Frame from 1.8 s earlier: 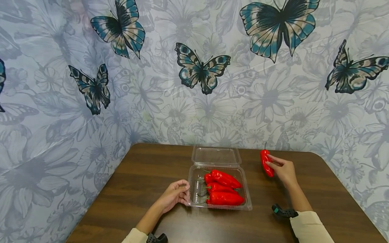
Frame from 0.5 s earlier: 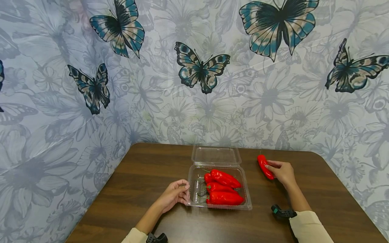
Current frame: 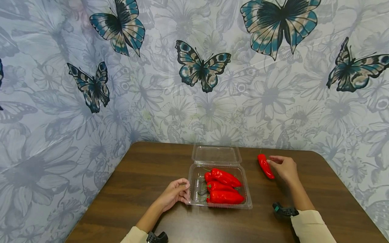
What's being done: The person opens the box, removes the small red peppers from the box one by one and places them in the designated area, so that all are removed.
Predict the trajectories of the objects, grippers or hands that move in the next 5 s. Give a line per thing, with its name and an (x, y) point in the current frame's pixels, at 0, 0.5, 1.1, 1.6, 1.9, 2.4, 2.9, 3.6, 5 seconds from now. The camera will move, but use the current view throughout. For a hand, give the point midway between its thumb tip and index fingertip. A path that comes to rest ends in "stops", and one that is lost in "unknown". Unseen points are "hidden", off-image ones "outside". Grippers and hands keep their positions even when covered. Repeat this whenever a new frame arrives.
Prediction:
right hand: (270, 159) (258, 154) (238, 163) (228, 170) (225, 173) (224, 175) (222, 174) (220, 181) (224, 173)

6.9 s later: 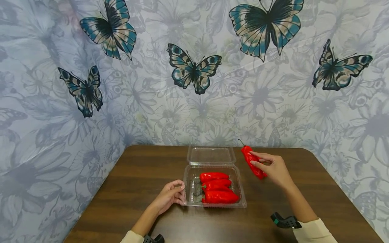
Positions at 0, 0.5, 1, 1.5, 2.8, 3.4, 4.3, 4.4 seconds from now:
small red pepper: (253, 162) (256, 161) (261, 161) (265, 161) (270, 163) (270, 165) stops
right hand: (253, 158) (256, 157) (260, 156) (264, 156) (269, 159) (270, 162) stops

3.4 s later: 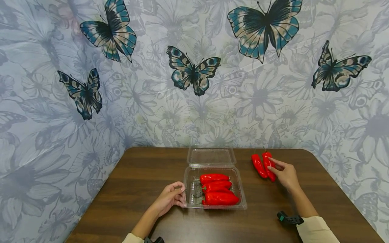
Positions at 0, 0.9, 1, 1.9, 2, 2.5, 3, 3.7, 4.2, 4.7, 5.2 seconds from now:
right hand: (270, 163) (271, 164) (271, 165) (270, 166) (270, 166) (273, 164) (272, 158) (257, 158) (245, 165) (232, 176) (222, 185)

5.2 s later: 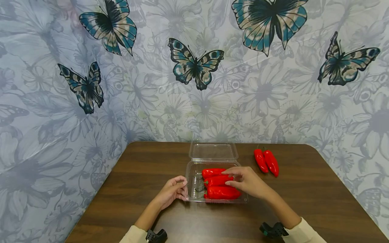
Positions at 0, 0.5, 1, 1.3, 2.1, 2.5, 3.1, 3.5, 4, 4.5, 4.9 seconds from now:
small red pepper: (218, 183) (218, 183) (218, 183) (218, 183) (218, 183) (218, 182) (220, 178) (222, 174) (225, 171) (232, 165) (238, 161)
right hand: (224, 180) (219, 184) (219, 184) (219, 184) (220, 184) (220, 184) (220, 177) (223, 172) (226, 167) (234, 161) (242, 156)

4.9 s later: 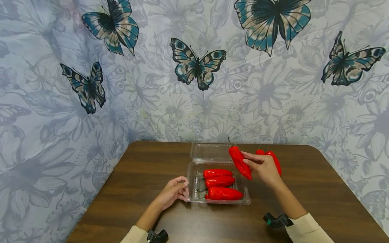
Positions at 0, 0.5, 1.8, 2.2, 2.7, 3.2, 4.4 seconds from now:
small red pepper: (240, 162) (257, 161) (275, 160) (281, 161) (286, 162) (288, 163) (288, 166)
right hand: (244, 157) (260, 156) (280, 155) (285, 156) (291, 157) (294, 158) (293, 163)

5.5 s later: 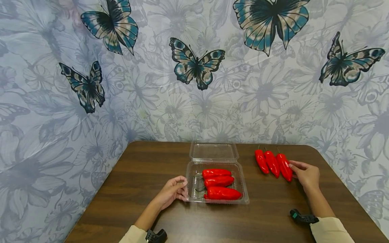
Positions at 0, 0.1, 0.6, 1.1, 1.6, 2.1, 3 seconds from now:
right hand: (292, 164) (292, 163) (297, 155) (282, 151) (262, 156) (249, 165) (234, 180)

